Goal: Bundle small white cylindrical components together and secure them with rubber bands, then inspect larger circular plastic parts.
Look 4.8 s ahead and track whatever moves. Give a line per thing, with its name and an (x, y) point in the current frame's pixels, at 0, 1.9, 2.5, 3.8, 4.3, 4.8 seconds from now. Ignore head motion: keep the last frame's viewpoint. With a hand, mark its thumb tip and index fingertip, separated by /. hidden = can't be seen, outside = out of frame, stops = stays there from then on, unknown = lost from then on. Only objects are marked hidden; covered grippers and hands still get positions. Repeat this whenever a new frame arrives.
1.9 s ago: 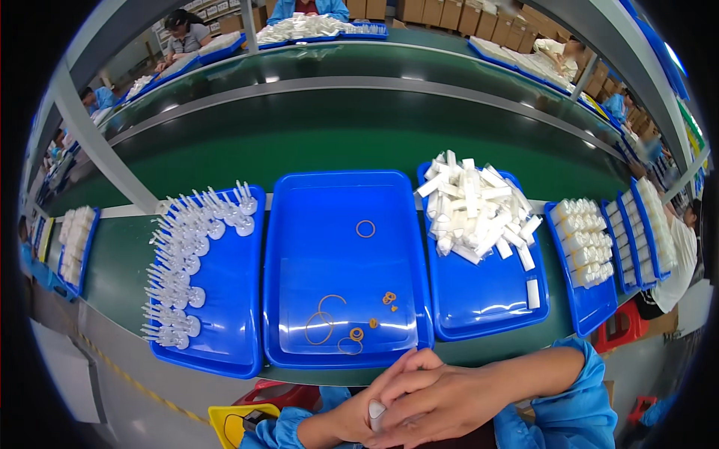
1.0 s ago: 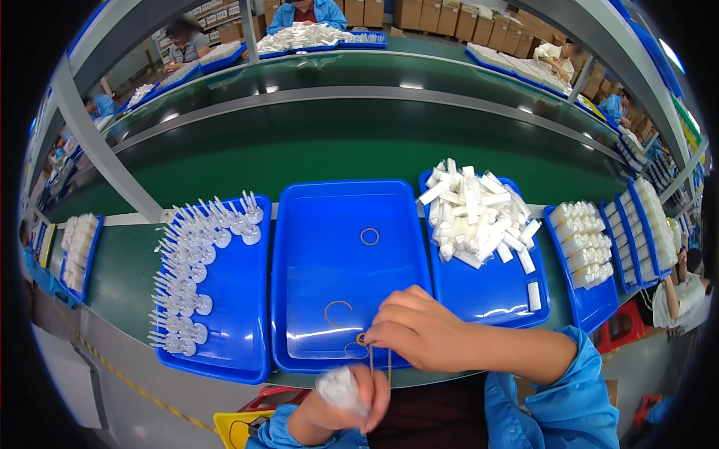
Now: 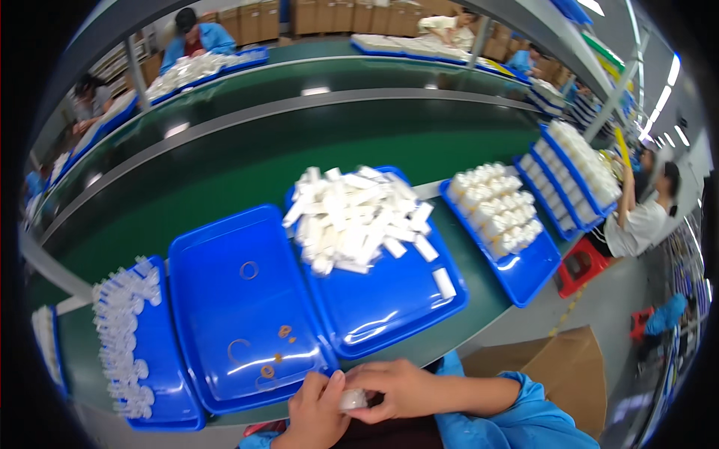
bundle of white pieces on a clear pronged base: hidden hidden (303, 386) (358, 393) (364, 394) (345, 377)
white piece in clear sleeve: hidden hidden hidden (388, 350) (384, 377) (353, 370)
right hand: (355, 413)/(341, 386) (534, 198)/(542, 188) (384, 272)/(374, 263) (392, 346)/(372, 322) (384, 373)/(365, 347) (388, 283)/(382, 266)

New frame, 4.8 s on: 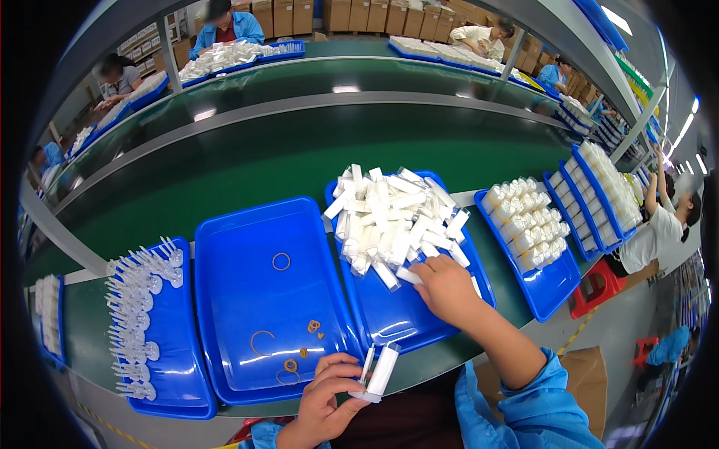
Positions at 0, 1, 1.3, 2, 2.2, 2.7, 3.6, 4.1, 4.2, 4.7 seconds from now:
bundle of white pieces on a clear pronged base: (374, 376) (391, 375) (401, 391) (363, 377) (353, 375) (389, 379) (398, 383) (399, 388) (393, 380) (397, 381)
white piece in clear sleeve: (473, 292) (473, 292) (473, 292) (473, 292) (473, 292) (473, 292) (473, 292) (473, 292) (473, 292) (441, 319)
white piece in clear sleeve: (383, 369) (399, 374) (407, 395) hidden hidden hidden hidden hidden hidden hidden
white piece in clear sleeve: (410, 276) (412, 335) (424, 359) (364, 371) (357, 370) hidden hidden hidden hidden hidden
white piece in clear sleeve: hidden hidden hidden hidden hidden (408, 321) (418, 353) (404, 386) hidden hidden
left hand: (372, 400)/(365, 389) (388, 397)/(391, 395) (390, 416)/(399, 415) (365, 405)/(353, 396) (353, 404)/(337, 395) (386, 413)/(385, 404) (390, 412)/(396, 406) (391, 413)/(377, 401) (388, 409)/(372, 400) (393, 411)/(392, 402)
right hand: (420, 286)/(416, 268) (417, 329)/(400, 314) (431, 355)/(409, 332) (398, 341)/(372, 314) (415, 251)/(396, 236) (408, 319)/(399, 275) (422, 348)/(406, 315) (409, 384)/(397, 352) (425, 358)/(421, 327) (432, 318)/(429, 284)

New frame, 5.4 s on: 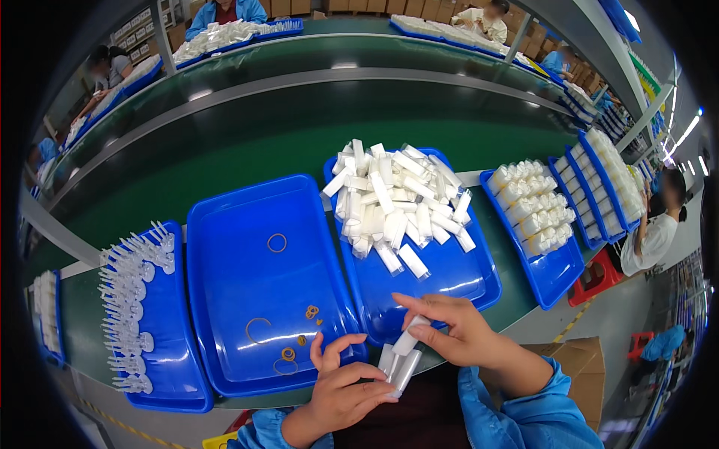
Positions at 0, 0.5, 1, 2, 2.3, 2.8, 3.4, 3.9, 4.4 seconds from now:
bundle of white pieces on a clear pronged base: (399, 367) (400, 391) (338, 425) (283, 386) (327, 377) (347, 400) (369, 374) (382, 364) (379, 367)
white piece in clear sleeve: (411, 336) (387, 394) hidden hidden hidden hidden hidden hidden hidden
yellow rubber band: (288, 354) (288, 354) (285, 356) (339, 367) (347, 389) (388, 369) (389, 370) (398, 362) hidden
left hand: (394, 401)/(392, 391) (395, 419)/(361, 400) outside/(354, 430) (304, 385)/(271, 375) (343, 393)/(320, 377) (363, 417)/(328, 356) (388, 380)/(324, 334) (405, 390)/(351, 327) (404, 377)/(317, 343)
right hand: (414, 330)/(397, 296) (393, 391)/(366, 365) (303, 383)/(281, 370) (339, 354)/(337, 351) (349, 376)/(348, 374) (449, 340)/(416, 372) (413, 386)/(387, 342) (410, 344)/(385, 337) (383, 335)/(360, 342)

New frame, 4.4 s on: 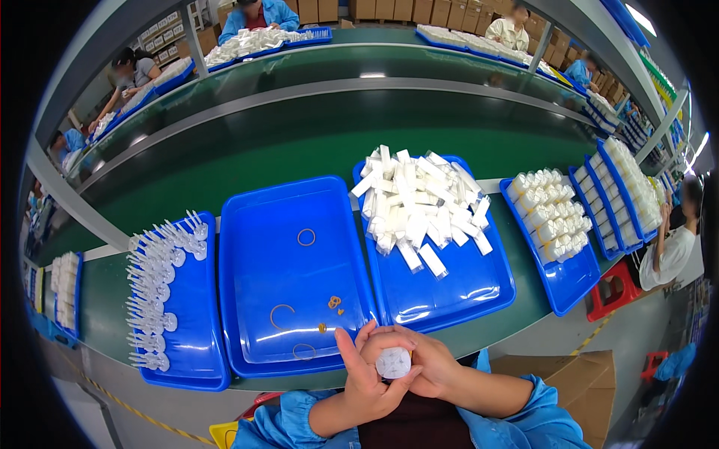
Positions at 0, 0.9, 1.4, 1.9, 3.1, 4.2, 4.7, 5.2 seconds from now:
bundle of white pieces on a clear pronged base: (393, 363) (396, 365) (586, 273) (587, 231) (587, 224) stops
open cardboard box: hidden hidden hidden hidden hidden (482, 358) (510, 345) (514, 355)
left hand: (415, 368)/(336, 324) (399, 369)/(345, 316) (383, 402)/(349, 360) (319, 383)/(312, 359) (412, 385)/(415, 370) (450, 328)/(441, 328) (465, 322)/(453, 323) (473, 358)/(473, 356)
right hand: (399, 328)/(376, 334) (397, 332)/(374, 337) (594, 277)/(590, 265) (583, 228)/(589, 228) (461, 260)/(463, 260) (507, 319)/(507, 317) (555, 304)/(556, 304) (561, 313)/(565, 308)

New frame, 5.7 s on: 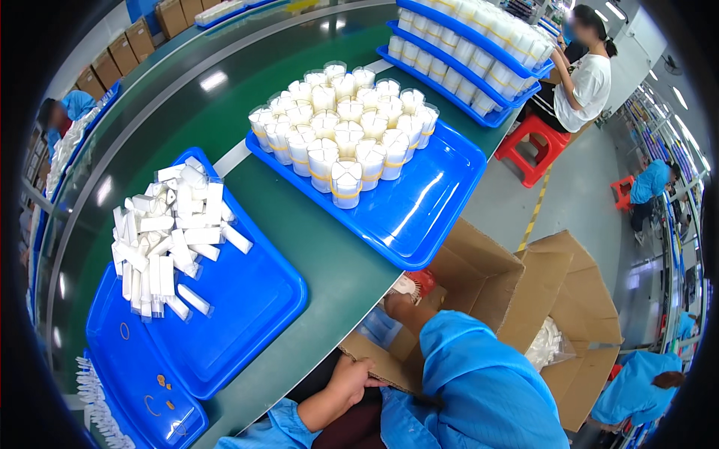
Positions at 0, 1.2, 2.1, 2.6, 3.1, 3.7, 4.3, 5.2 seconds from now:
open cardboard box: (438, 301) (417, 298) (408, 297) (408, 297) (408, 297) (408, 297) hidden hidden
round cream desk fan: (403, 288) (471, 255) outside outside outside outside hidden hidden
left hand: (374, 362)/(377, 350) (388, 290)/(377, 286) outside/(243, 402) outside outside/(299, 448) outside/(246, 406) unknown
right hand: (391, 305)/(389, 301) (488, 252)/(484, 254) (422, 445)/(406, 378) outside outside/(358, 413) outside/(344, 387) (328, 417)/(311, 414) (289, 404)/(282, 402)

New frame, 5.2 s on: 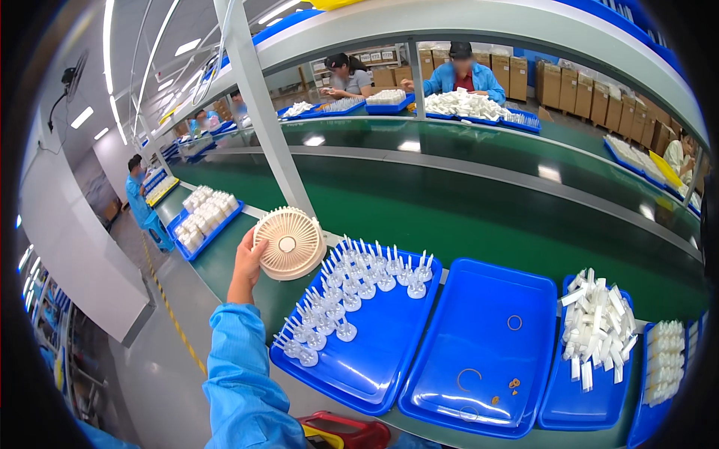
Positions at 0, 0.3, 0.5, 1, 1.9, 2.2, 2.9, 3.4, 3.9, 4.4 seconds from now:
clear pronged base: hidden hidden hidden hidden (284, 347) (275, 344) (544, 424) hidden hidden hidden
white piece in clear sleeve: hidden hidden hidden hidden (583, 372) (579, 387) (586, 398) hidden hidden hidden
left hand: (267, 241)/(263, 225) (271, 239)/(264, 222) (261, 246)/(251, 238) (257, 271)/(256, 264) (291, 361)/(287, 346) (282, 355)/(280, 344) (536, 439)/(547, 430) (478, 422)/(480, 411) stops
right hand: outside outside outside outside (583, 381)/(593, 373) (581, 396)/(585, 387) (586, 398)/(593, 377) unknown

